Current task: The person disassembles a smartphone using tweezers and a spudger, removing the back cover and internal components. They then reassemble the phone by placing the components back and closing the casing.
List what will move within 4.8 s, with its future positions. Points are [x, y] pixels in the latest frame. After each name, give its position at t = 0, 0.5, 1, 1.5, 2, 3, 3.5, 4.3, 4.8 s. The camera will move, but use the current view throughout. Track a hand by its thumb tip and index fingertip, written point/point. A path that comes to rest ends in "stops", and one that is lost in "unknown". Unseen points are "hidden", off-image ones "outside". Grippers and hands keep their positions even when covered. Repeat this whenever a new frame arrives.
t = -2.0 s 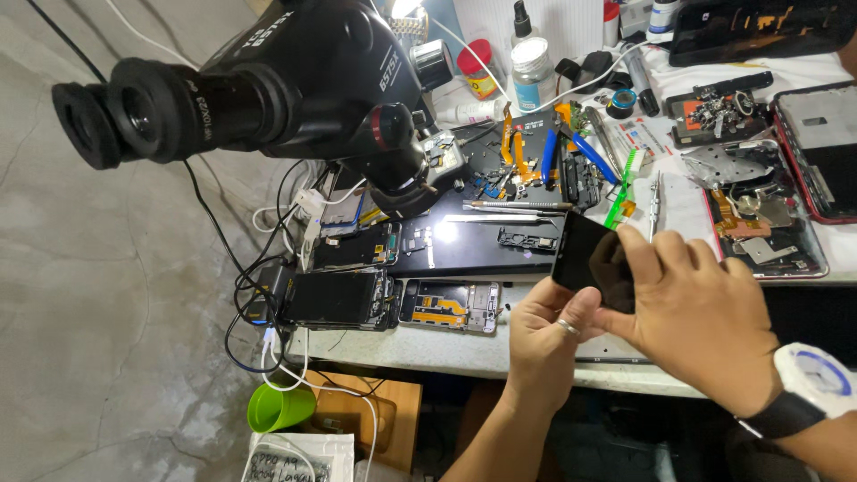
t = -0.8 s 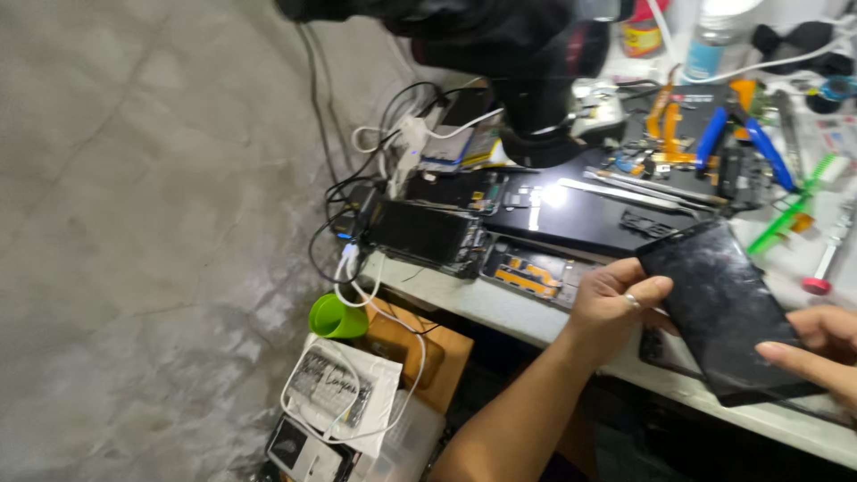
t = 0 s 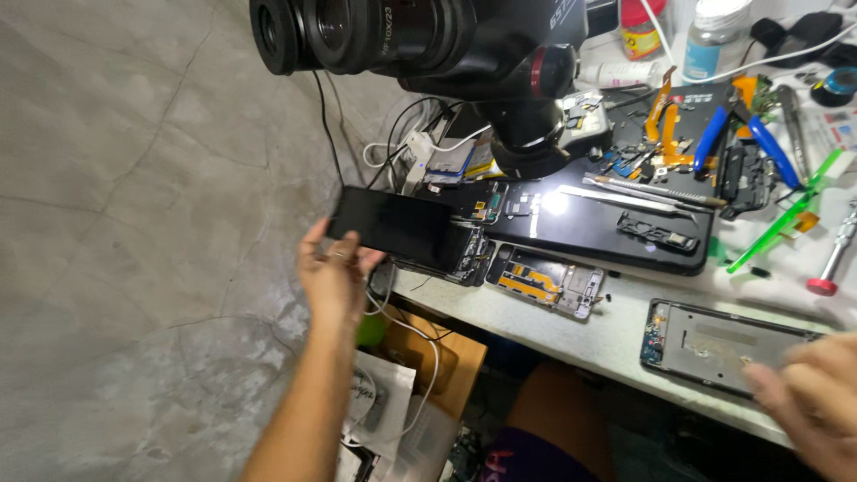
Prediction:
black phone screen panel: [391, 225] [408, 239] [544, 433] [544, 433] [492, 423] [582, 418] [611, 416] [596, 410] [544, 388]
left hand: [350, 237]/[325, 217] [370, 251]/[349, 237] [505, 392]/[506, 362] [495, 398]/[497, 378] [481, 398]/[479, 372] [535, 370]/[537, 359] [567, 380]/[559, 344] [587, 422]/[592, 399] [532, 381]/[536, 365]
right hand: [746, 389]/[760, 387] [717, 398]/[714, 375] [722, 377]/[714, 357] [719, 370]/[715, 349] [729, 371]/[724, 348] [598, 459]/[599, 383] [622, 457]/[603, 390] [608, 452]/[590, 395] [650, 400]/[639, 359]

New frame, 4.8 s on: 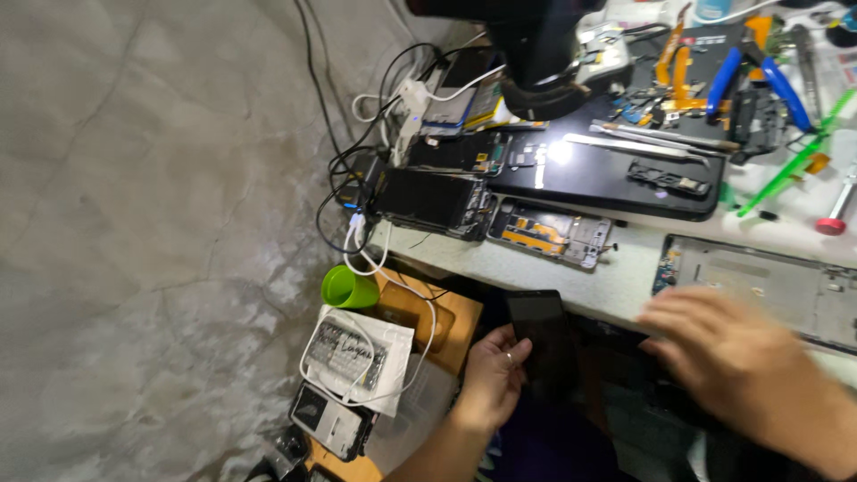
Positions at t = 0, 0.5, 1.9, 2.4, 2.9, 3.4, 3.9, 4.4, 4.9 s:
black phone screen panel: [542, 345] [473, 326] [439, 328] [418, 187] [422, 187] [428, 185] [417, 192] stops
gray phone chassis: [763, 291] [763, 291] [763, 291] [763, 291] [763, 291] [763, 291] [769, 280] [786, 291] [766, 304]
left hand: [529, 340]/[533, 325] [455, 319]/[441, 300] [421, 331]/[420, 296] [403, 204]/[389, 181] [412, 201]/[396, 183] [415, 200]/[394, 180] [670, 293]/[678, 287] [683, 319]/[680, 315] [672, 303]/[654, 222]
right hand: [650, 352]/[641, 311] [698, 307]/[693, 275] [700, 312]/[698, 281] [691, 307]/[688, 275] [692, 308]/[685, 274] [698, 311]/[694, 277] [777, 286]/[768, 259] [813, 352]/[827, 273] [811, 372]/[803, 261]

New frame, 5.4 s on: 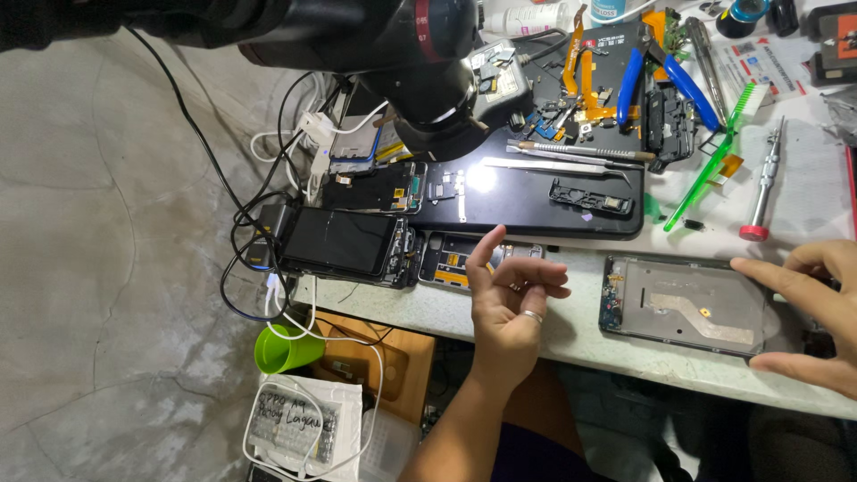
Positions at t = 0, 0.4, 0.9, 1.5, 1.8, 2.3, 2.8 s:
black speaker module: [591, 199] [591, 199] [591, 199] [591, 199] [591, 199] [595, 205] [708, 210]
left hand: [540, 287]/[503, 229] [530, 287]/[498, 240] [544, 291]/[549, 277] [539, 293]/[540, 287] [537, 286]/[526, 282] [559, 291]/[547, 287] [561, 291]/[549, 279]
right hand: [756, 365]/[743, 259] [760, 364]/[748, 260] [755, 364]/[741, 260] [753, 364]/[736, 268] [720, 321]/[719, 240] [632, 243]/[631, 206] [765, 203]/[757, 195]

